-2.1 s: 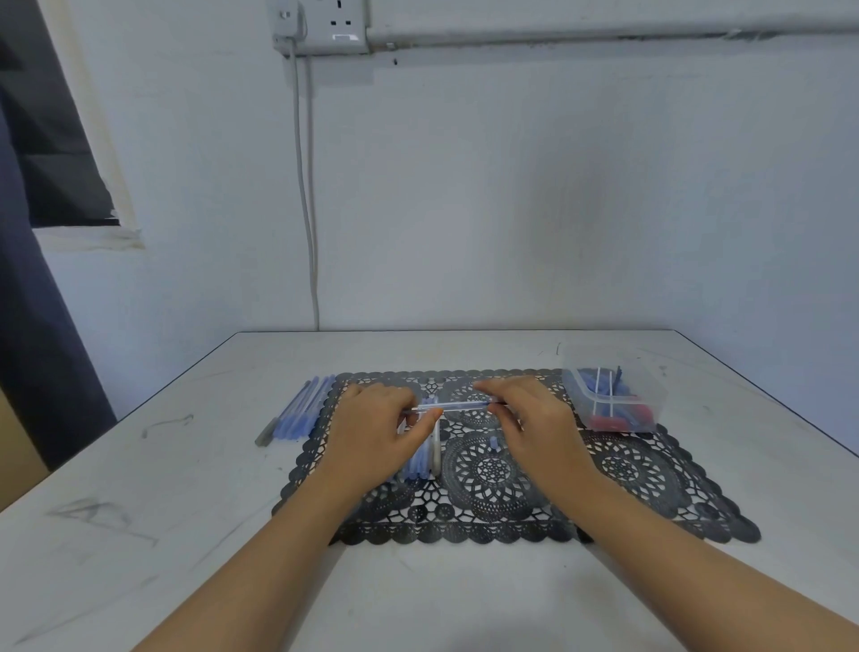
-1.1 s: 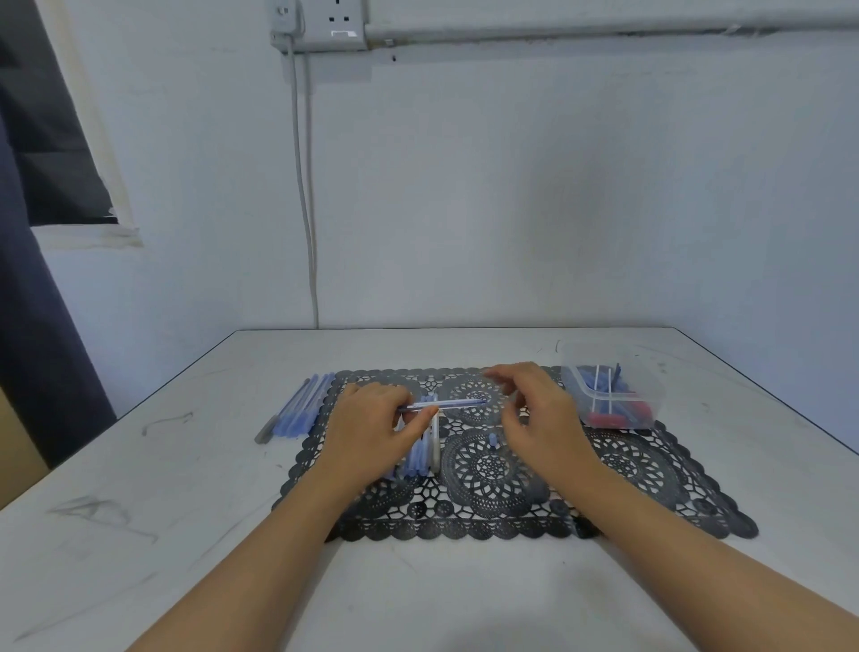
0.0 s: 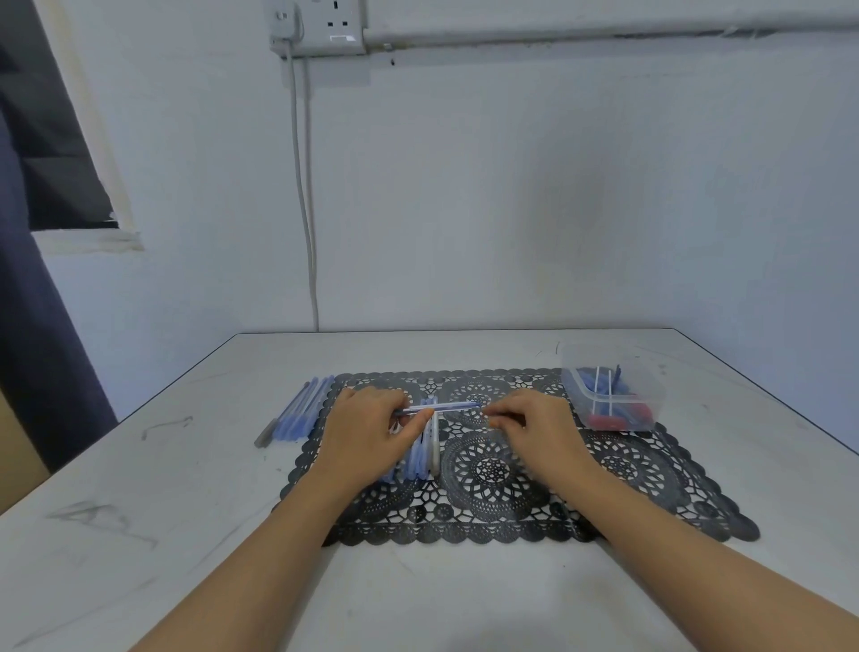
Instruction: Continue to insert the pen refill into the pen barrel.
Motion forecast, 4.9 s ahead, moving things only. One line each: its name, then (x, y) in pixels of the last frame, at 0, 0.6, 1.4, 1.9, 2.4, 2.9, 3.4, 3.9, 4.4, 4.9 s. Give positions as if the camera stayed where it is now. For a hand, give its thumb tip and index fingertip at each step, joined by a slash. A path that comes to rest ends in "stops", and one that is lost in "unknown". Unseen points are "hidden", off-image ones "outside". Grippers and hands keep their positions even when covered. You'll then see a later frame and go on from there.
left hand: (430, 408)/(399, 430) (434, 408)/(401, 432) (438, 407)/(406, 432) (437, 407)/(405, 431) (437, 407)/(406, 430) (436, 405)/(406, 429) (437, 406)/(408, 428) (435, 401)/(410, 416) (431, 406)/(399, 430) (425, 412)/(389, 443)
right hand: (490, 414)/(480, 403) (487, 406)/(475, 393) (494, 392)/(479, 386) (489, 395)/(486, 424) (488, 395)/(494, 427) (489, 398)/(490, 418) (492, 395)/(494, 419) (495, 388)/(485, 413) (491, 402)/(477, 401) (487, 406)/(478, 399)

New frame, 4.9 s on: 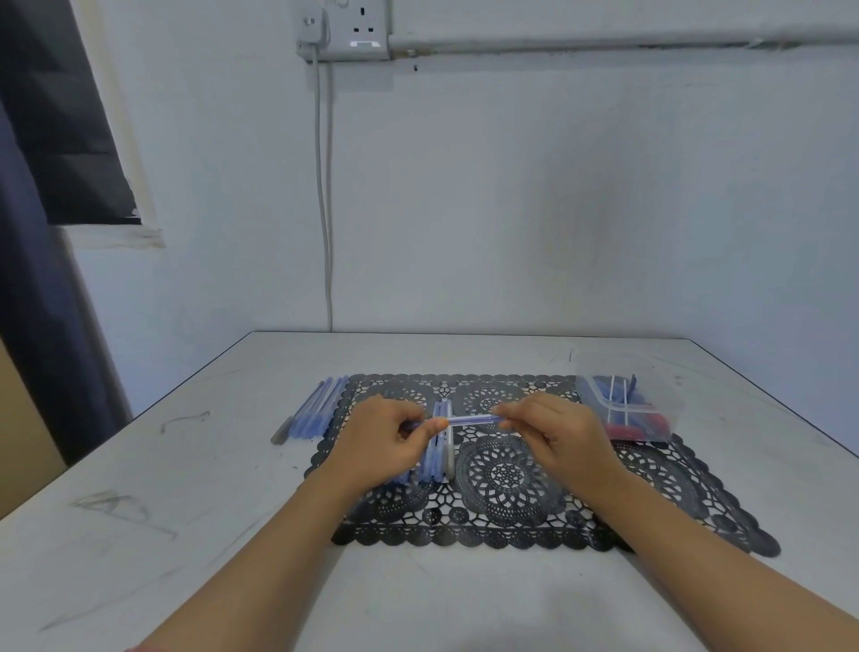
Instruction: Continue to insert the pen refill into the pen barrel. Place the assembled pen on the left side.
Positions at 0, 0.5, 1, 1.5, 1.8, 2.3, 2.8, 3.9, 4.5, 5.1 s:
blue pen: (459, 421) (459, 417) (461, 400) (461, 406) (461, 407) (458, 413) (361, 368) (315, 396) hidden hidden
clear pen with grey cap: (450, 448) (450, 448) (450, 448) (450, 448) (450, 448) (450, 448) (450, 448) (459, 426) (478, 430) (501, 423)
left hand: (442, 415)/(407, 444) (452, 413)/(414, 438) (448, 397)/(417, 419) (452, 402)/(424, 420) (453, 403)/(427, 419) (454, 411)/(425, 416) (356, 373)/(353, 376) (309, 414)/(317, 410) (305, 410)/(315, 401) (375, 387)/(379, 387)
right hand: (506, 411)/(496, 403) (506, 407)/(496, 412) (516, 402)/(499, 389) (513, 398)/(516, 431) (512, 396)/(509, 421) (502, 400)/(519, 442) (464, 457)/(457, 416) (460, 460)/(443, 448) (470, 454)/(469, 451) (508, 431)/(497, 391)

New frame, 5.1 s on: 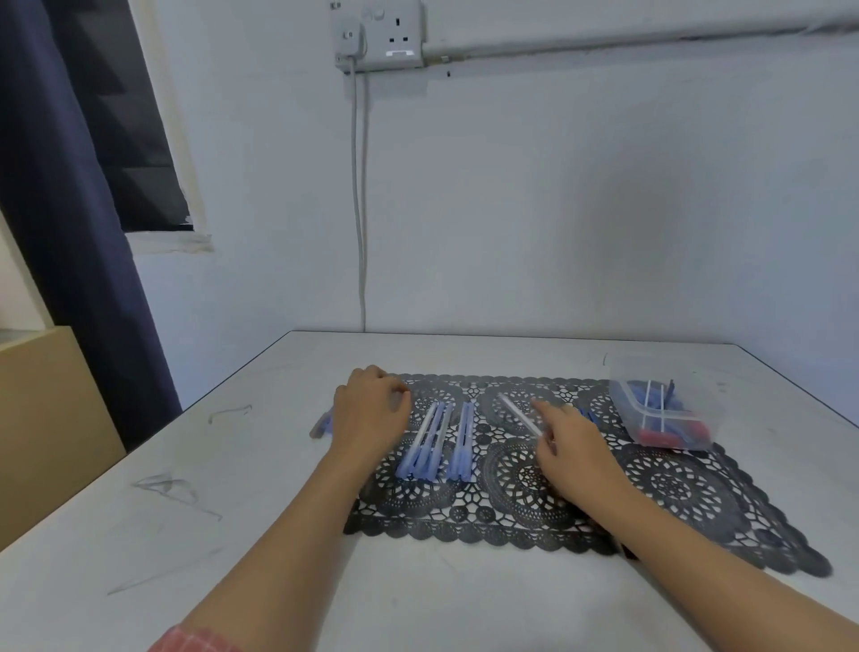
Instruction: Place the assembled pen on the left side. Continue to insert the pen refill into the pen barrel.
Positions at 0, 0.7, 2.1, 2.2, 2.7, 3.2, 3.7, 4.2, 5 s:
clear pen with grey cap: (529, 423) (520, 420) (494, 409) (494, 410) (477, 418) (483, 407) (486, 409) (485, 411) (482, 416)
left hand: (406, 385)/(409, 386) (508, 430)/(505, 415) (490, 406)/(460, 425) (490, 407)/(459, 428) (458, 385)/(430, 434) (490, 411)/(447, 435) (486, 405)/(438, 439) stops
right hand: (537, 433)/(526, 393) (503, 421)/(514, 414) (536, 405)/(534, 420) (537, 409)/(529, 412) (516, 430)/(511, 415) (531, 405)/(521, 418) (532, 402)/(520, 413) (530, 404)/(519, 408) (526, 427)/(524, 410)

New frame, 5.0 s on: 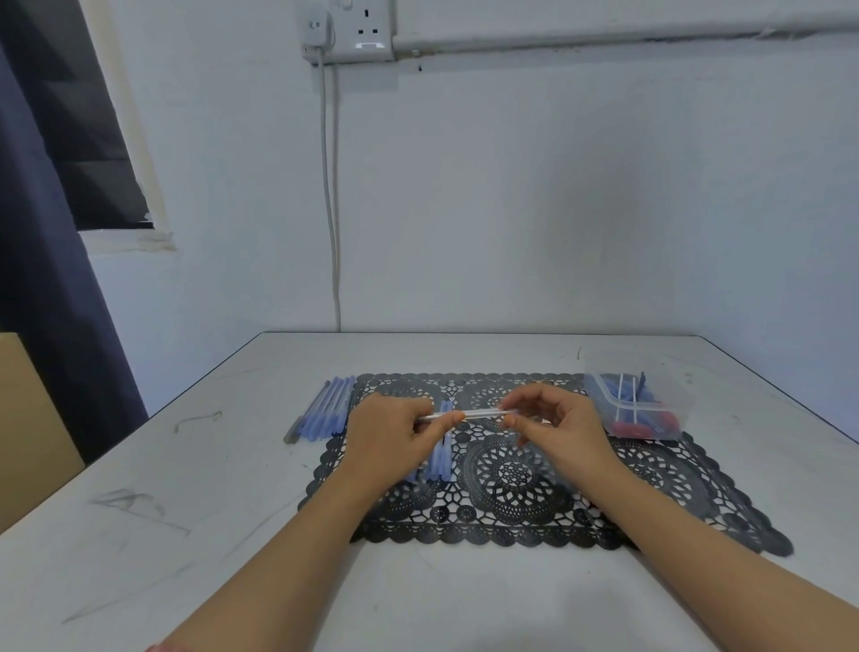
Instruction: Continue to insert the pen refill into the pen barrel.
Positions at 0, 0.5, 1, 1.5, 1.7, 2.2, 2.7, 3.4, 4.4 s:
clear pen with grey cap: (460, 415) (456, 414) (459, 415) (459, 415) (457, 414) (442, 403) (439, 400) (444, 401) (450, 411)
thin whitish pen refill: hidden hidden hidden hidden (511, 408) (492, 393) (488, 389) (492, 392) (495, 407)
left hand: (462, 411)/(417, 441) (455, 408)/(405, 437) (457, 412)/(411, 439) (457, 411)/(411, 440) (455, 412)/(407, 439) (441, 400)/(394, 431) (439, 398)/(392, 428) (443, 398)/(397, 428) (452, 408)/(401, 434)
right hand: (505, 424)/(502, 408) (517, 414)/(494, 401) (517, 416)/(497, 415) (515, 414)/(498, 408) (510, 410)/(497, 391) (523, 400)/(516, 390) (485, 451)/(486, 447) (502, 431)/(493, 429) (512, 417)/(496, 396)

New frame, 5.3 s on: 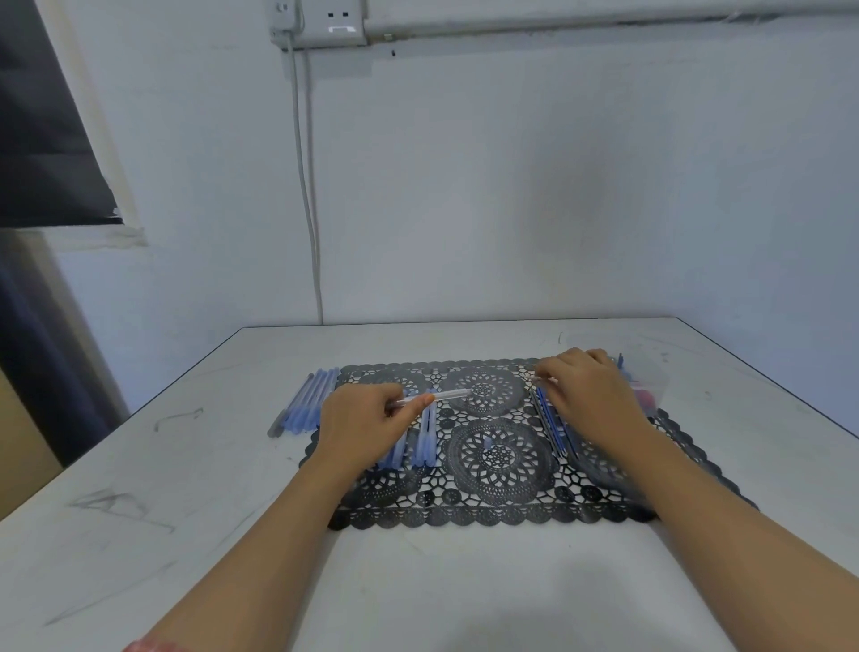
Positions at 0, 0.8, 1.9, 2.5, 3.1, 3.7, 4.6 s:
thin white pen refill: (612, 378) (612, 378) (612, 378) (618, 364) (623, 349) (558, 352) (477, 384)
right hand: (543, 389)/(540, 382) (548, 397)/(538, 403) (633, 371)/(604, 372) (622, 392)/(601, 396) (616, 376)/(599, 375) (558, 361)/(538, 341) (544, 406)/(481, 369)

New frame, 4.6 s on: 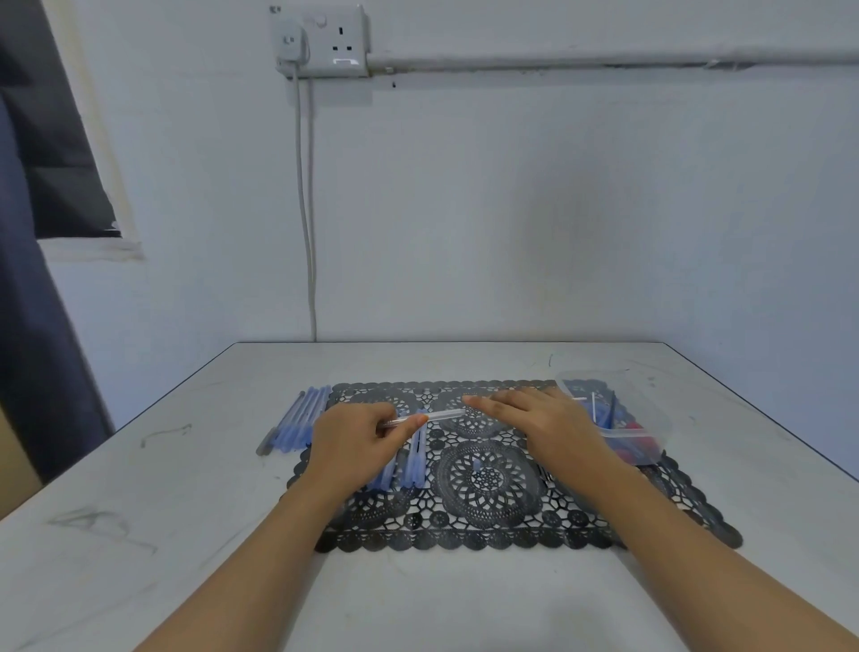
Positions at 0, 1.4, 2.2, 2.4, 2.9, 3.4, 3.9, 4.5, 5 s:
clear pen with grey cap: (423, 418) (429, 421) (439, 425) (441, 428) (438, 428) (428, 429) (418, 407) (382, 396) (411, 413)
thin white pen refill: (466, 407) (466, 412) (488, 407) (484, 412) (466, 418) hidden hidden hidden hidden
left hand: (423, 415)/(376, 443) (431, 416)/(381, 445) (444, 421)/(414, 455) (445, 425)/(422, 455) (443, 424)/(415, 460) (445, 425)/(408, 454) (417, 405)/(387, 437) (381, 392)/(358, 427) (410, 409)/(380, 441)
right hand: (532, 429)/(471, 390) (504, 441)/(469, 405) (495, 405)/(497, 394) (494, 406)/(492, 398) (501, 414)/(470, 400) (498, 419)/(457, 406) (504, 420)/(468, 392) (464, 463)/(453, 449) (485, 427)/(476, 414)

